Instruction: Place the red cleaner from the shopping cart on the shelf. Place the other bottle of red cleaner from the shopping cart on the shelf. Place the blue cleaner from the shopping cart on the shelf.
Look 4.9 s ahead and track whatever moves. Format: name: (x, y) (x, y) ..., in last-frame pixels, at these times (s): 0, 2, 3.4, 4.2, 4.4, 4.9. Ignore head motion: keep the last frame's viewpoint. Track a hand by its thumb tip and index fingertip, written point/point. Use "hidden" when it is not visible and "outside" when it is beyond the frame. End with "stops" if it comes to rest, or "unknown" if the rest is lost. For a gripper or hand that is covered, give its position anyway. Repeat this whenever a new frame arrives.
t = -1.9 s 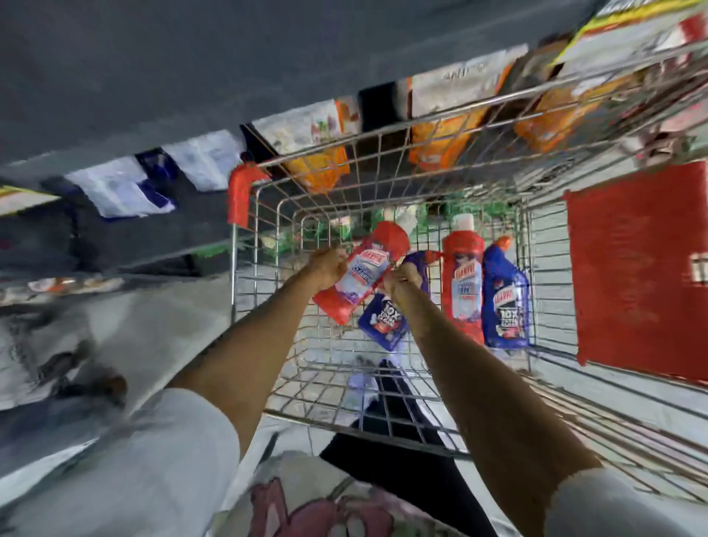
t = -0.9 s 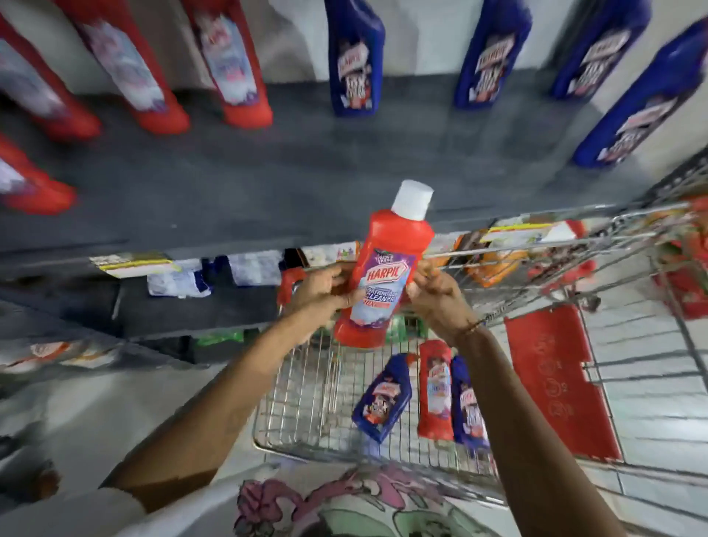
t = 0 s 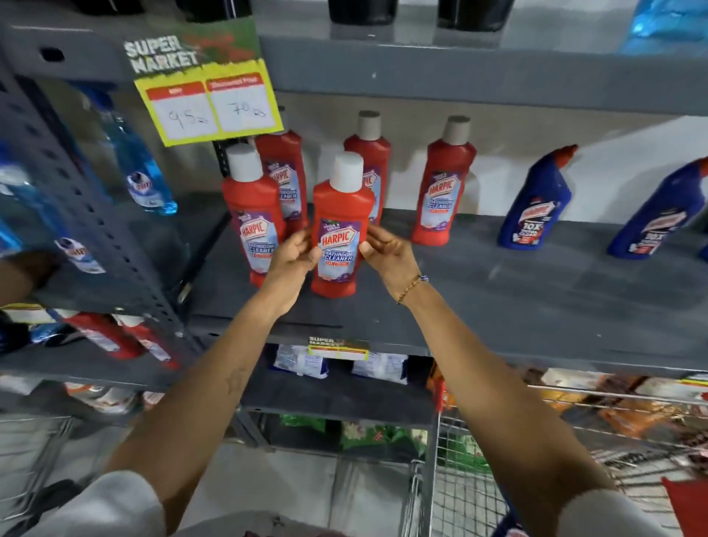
red cleaner bottle with white cap: (340, 233) hidden (315, 246) stops
red cleaner bottle with white cap: hidden outside (419, 231) stops
left hand: (322, 253)/(321, 234) (576, 536)/outside (399, 246)/(405, 231) (534, 408)/(535, 413) (527, 489)/(520, 492) (521, 527)/(518, 535)
right hand: (354, 250)/(359, 231) outside (430, 260)/(425, 244) (580, 416)/(565, 442) (581, 524)/(571, 524) outside

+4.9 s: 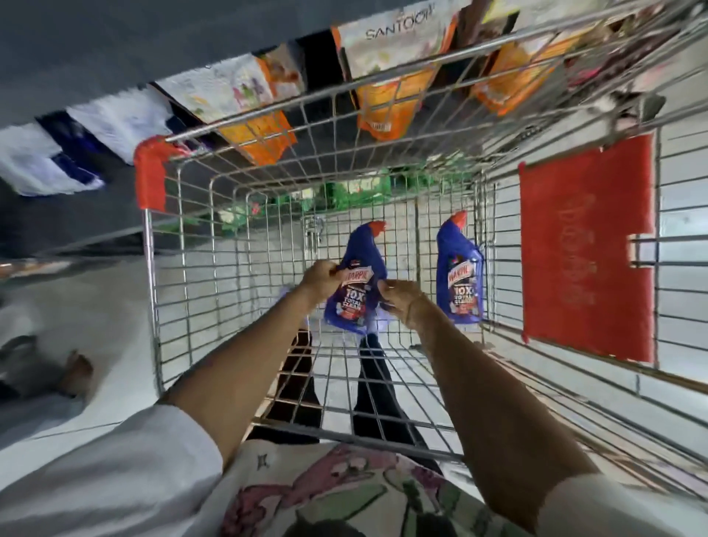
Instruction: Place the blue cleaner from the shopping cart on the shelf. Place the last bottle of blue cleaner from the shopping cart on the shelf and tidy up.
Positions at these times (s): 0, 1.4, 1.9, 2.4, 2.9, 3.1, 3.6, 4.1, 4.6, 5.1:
blue cleaner bottle with red cap: (357, 281) outside hidden hidden hidden hidden hidden hidden hidden hidden
blue cleaner bottle with red cap: (459, 273) (459, 273) (459, 273) (459, 273) (458, 273) (445, 261) (368, 98) hidden hidden outside
left hand: (348, 273)/(345, 281) outside (244, 43)/(255, 53) (440, 270)/(431, 280) (466, 273)/(440, 276) (437, 272)/(422, 260) (349, 168)/(302, 112) unknown
right hand: (377, 285)/(374, 290) outside (358, 42)/(353, 38) (483, 283)/(485, 280) (472, 273)/(475, 267) (463, 270)/(459, 265) (414, 138)/(403, 97) outside outside outside

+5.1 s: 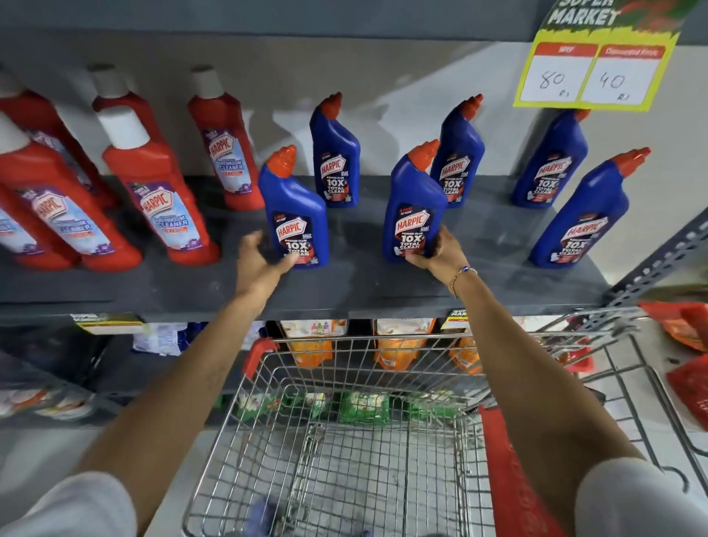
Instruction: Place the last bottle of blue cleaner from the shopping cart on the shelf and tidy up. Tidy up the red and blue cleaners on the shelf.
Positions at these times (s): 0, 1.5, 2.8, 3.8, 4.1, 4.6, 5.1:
red cleaner bottle with white cap: (58, 206) (58, 206) (58, 206) (58, 202) (70, 202) (98, 201) (95, 200)
red cleaner bottle with white cap: (159, 195) (159, 195) (159, 195) (159, 198) (168, 197) (193, 197) (194, 196)
blue cleaner bottle with red cap: (293, 213) (343, 213) (335, 213) stops
blue cleaner bottle with red cap: (414, 207) (475, 212) stops
left hand: (297, 259)/(271, 243) (350, 259)/(332, 235) (343, 259)/(326, 236) (106, 258)/(74, 236) (107, 258)/(86, 239) (126, 258)/(107, 241) (125, 256)/(108, 237)
right hand: (405, 263)/(421, 231) (463, 262)/(471, 237) (469, 284)/(464, 273) (177, 265)/(205, 234) (189, 260)/(207, 233) (215, 262)/(228, 237) (220, 262)/(231, 235)

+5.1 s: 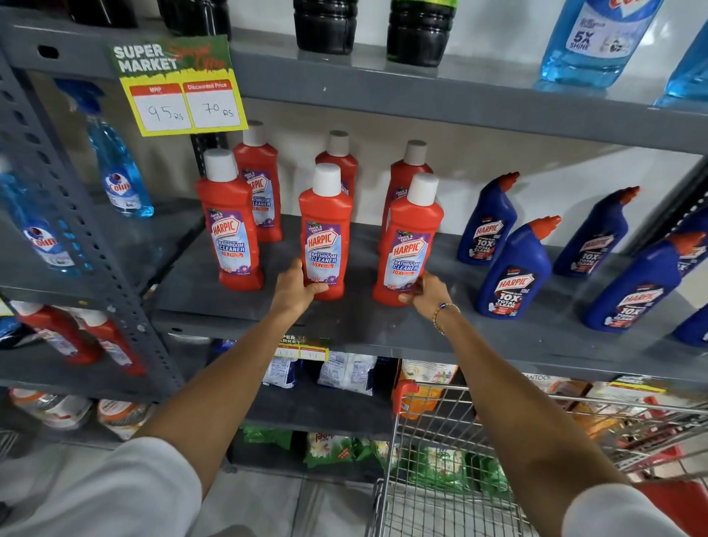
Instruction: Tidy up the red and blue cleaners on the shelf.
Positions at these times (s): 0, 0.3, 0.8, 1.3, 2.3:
left hand: (328, 287)/(309, 268) (328, 287)/(308, 266) (320, 287)/(301, 270) (396, 322)/(379, 301) (421, 354)/(406, 325)
right hand: (400, 302)/(406, 279) (399, 302)/(406, 277) (401, 310)/(409, 286) (488, 313)/(488, 316) (510, 311)/(516, 296)

